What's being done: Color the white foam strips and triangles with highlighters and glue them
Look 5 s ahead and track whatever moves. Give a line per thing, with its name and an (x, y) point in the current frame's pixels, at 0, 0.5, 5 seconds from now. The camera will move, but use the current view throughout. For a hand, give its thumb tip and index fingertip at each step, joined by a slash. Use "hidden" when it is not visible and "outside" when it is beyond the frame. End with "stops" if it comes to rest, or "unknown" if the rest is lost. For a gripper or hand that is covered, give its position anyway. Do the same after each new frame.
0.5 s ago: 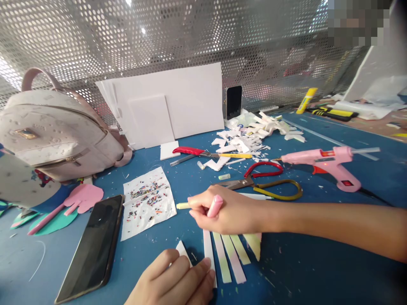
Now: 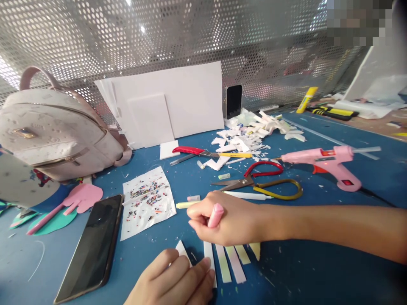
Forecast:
pink highlighter: (214, 218) (215, 221) (218, 192)
right hand: (200, 223)/(216, 220) (199, 225)/(216, 222) (190, 206)/(205, 203)

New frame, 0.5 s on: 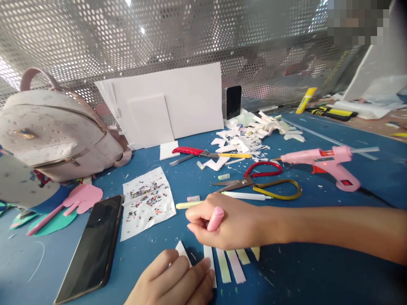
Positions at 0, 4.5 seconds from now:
pink highlighter: (214, 220) (217, 192)
right hand: (199, 225)/(216, 222) (190, 205)/(204, 203)

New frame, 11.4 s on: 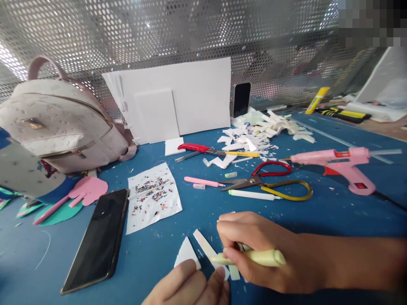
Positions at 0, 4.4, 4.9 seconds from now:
yellow highlighter: (249, 258) (240, 249) (242, 252)
right hand: (227, 255)/(243, 258) (222, 244)/(240, 248) (219, 252)/(238, 253)

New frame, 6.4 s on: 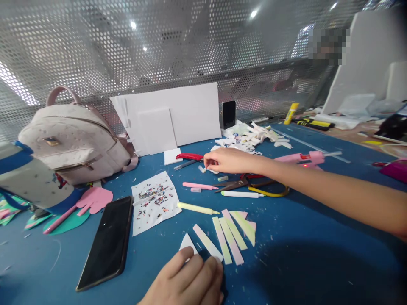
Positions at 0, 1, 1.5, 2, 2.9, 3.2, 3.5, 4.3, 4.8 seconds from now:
white highlighter with green end: (241, 194) (253, 209) (242, 233) (242, 233) (243, 225) (251, 250) (246, 254) (248, 265) (247, 254)
white foam strip: (208, 243) (208, 243) (208, 243) (208, 243) (207, 235) (206, 235) (207, 239) stops
right hand: (212, 167)/(210, 169) (234, 210)/(245, 208) (227, 233)/(237, 237) (228, 234)/(239, 236) (229, 226)/(225, 229) (248, 270)/(230, 262) (237, 264)/(229, 261) (233, 256)/(231, 265) (234, 253)/(232, 264)

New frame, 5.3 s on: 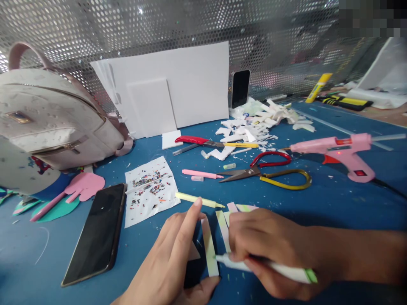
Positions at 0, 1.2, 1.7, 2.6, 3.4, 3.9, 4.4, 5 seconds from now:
white highlighter with green end: (265, 267) (261, 279) (258, 280) (257, 274) (260, 262) (263, 262) (264, 252) (275, 267)
left hand: (206, 263)/(198, 203) (217, 279)/(200, 203) (220, 292)/(202, 205) (218, 284)/(201, 206) (207, 254)/(200, 203) (226, 270)/(205, 200) (217, 264)/(206, 201) (215, 263)/(206, 200)
right hand: (248, 263)/(246, 278) (244, 268)/(246, 282) (241, 272)/(242, 288) (237, 262)/(236, 274) (241, 254)/(242, 265) (246, 255)/(250, 265) (245, 244)/(248, 252) (251, 251)/(253, 263)

